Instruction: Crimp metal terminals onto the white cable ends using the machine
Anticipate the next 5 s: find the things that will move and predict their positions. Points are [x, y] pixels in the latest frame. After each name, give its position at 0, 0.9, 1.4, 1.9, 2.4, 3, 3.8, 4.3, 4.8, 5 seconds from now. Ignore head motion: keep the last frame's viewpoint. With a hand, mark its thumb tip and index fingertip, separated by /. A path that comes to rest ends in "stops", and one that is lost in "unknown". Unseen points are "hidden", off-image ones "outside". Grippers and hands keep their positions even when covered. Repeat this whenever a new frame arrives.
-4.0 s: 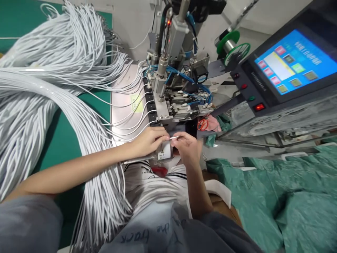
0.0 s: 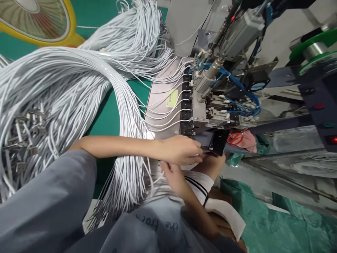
white cable: [160, 164] [210, 154] [203, 149] [202, 149] [202, 145] [195, 134] stops
left hand: [199, 157]/[196, 155] [210, 154]/[204, 158] [203, 150]/[197, 154] [202, 152]/[193, 153] [202, 149]/[195, 152] [184, 137]/[192, 136] stops
right hand: [164, 159]/[161, 167] [220, 156]/[210, 154] [207, 150]/[202, 147] [206, 149]/[200, 154] [206, 142]/[200, 146] [199, 134]/[196, 136] [199, 133]/[197, 137] stops

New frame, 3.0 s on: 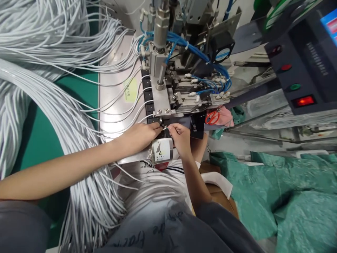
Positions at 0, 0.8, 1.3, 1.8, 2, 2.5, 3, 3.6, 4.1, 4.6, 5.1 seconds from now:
white cable: [165, 127] [165, 127] [165, 128] [165, 128] [165, 127] [152, 122] [136, 128] stops
white cable: hidden hidden hidden hidden hidden hidden [158, 175] [173, 169] [170, 160] [168, 147] [167, 129]
left hand: [151, 135]/[162, 130] [154, 134]/[164, 128] [154, 133]/[163, 127] [153, 133]/[163, 128] [152, 132]/[162, 127] [141, 127]/[146, 126] [173, 166]/[176, 159] [173, 166]/[172, 167] [166, 154]/[169, 159] [158, 145]/[164, 145] [156, 133]/[162, 133]
right hand: [169, 126]/[167, 129] [168, 125]/[168, 130] [168, 126]/[169, 130] [169, 125]/[167, 130] [168, 123]/[169, 131] [182, 132]/[176, 136] [149, 168]/[145, 169] [175, 162]/[174, 161] [173, 155]/[173, 162] [173, 146]/[175, 157] [175, 129]/[171, 132]

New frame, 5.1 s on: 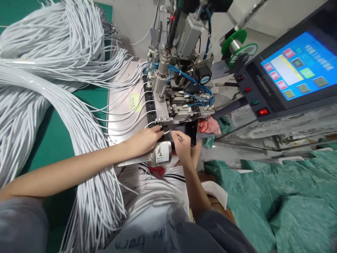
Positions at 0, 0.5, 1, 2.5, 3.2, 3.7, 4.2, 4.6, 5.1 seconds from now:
white cable: [167, 133] [164, 134] [164, 134] [162, 133] [148, 112] [143, 128] stops
left hand: [157, 137]/[162, 137] [155, 137]/[161, 135] [155, 137]/[163, 134] [148, 137]/[150, 140] [145, 129]/[148, 125] [164, 154]/[159, 154] [174, 168]/[174, 167] [174, 173]/[174, 169] [175, 163]/[172, 164]
right hand: [173, 134]/[170, 136] [167, 131]/[167, 134] [166, 132]/[167, 136] [166, 130]/[167, 136] [127, 173]/[124, 174] [113, 172]/[113, 178] unknown

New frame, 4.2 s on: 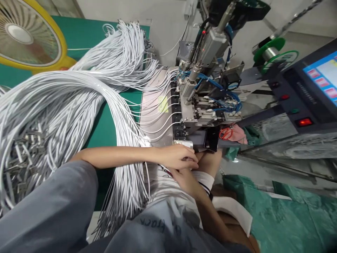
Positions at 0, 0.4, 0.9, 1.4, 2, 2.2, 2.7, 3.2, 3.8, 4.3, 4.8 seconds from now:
white cable: hidden [196, 162] [197, 155] [194, 152] [192, 148] [191, 140] [186, 135] [187, 135] [186, 134] [171, 117] [170, 129]
left hand: [198, 165]/[197, 166] [198, 170]/[197, 167] [200, 160]/[196, 162] [194, 155]/[189, 159] [192, 151]/[188, 157] [184, 143]/[187, 145] [177, 137]/[182, 137] [179, 136]/[186, 136] [176, 137]/[183, 135] [170, 129]/[173, 127] [198, 175]/[203, 165]

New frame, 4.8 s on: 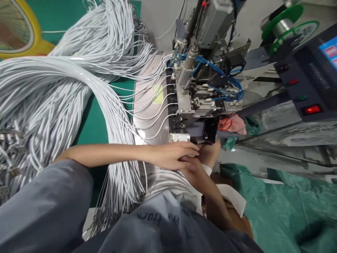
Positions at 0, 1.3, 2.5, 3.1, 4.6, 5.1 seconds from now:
white cable: hidden [190, 143] [184, 127] [185, 126] [184, 126] [169, 110]
left hand: [194, 169]/[200, 159] [181, 144]/[181, 146] [174, 129]/[179, 128] [174, 128]/[182, 126] [173, 128]/[179, 127] [166, 123]/[168, 124]
right hand: [182, 164]/[178, 164] [193, 145]/[192, 153] [189, 127]/[186, 129] [187, 127]/[187, 129] [186, 125]/[186, 130] [192, 135]/[188, 139]

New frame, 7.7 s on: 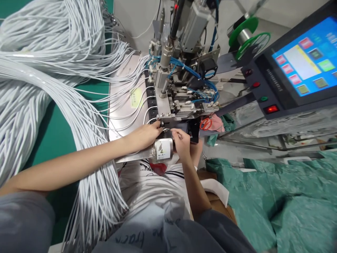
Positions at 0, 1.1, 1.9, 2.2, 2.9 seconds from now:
white cable: [167, 129] [165, 128] [142, 111] [141, 130] [141, 130]
white cable: hidden hidden [119, 167] [133, 172] [167, 137]
left hand: [156, 132]/[159, 133] [153, 132]/[161, 130] [149, 129]/[150, 131] [173, 167]/[174, 163] [166, 139]/[164, 143]
right hand: [173, 131]/[170, 131] [167, 126]/[168, 131] [114, 172]/[114, 172] [139, 164]/[139, 169] [171, 137]/[170, 136]

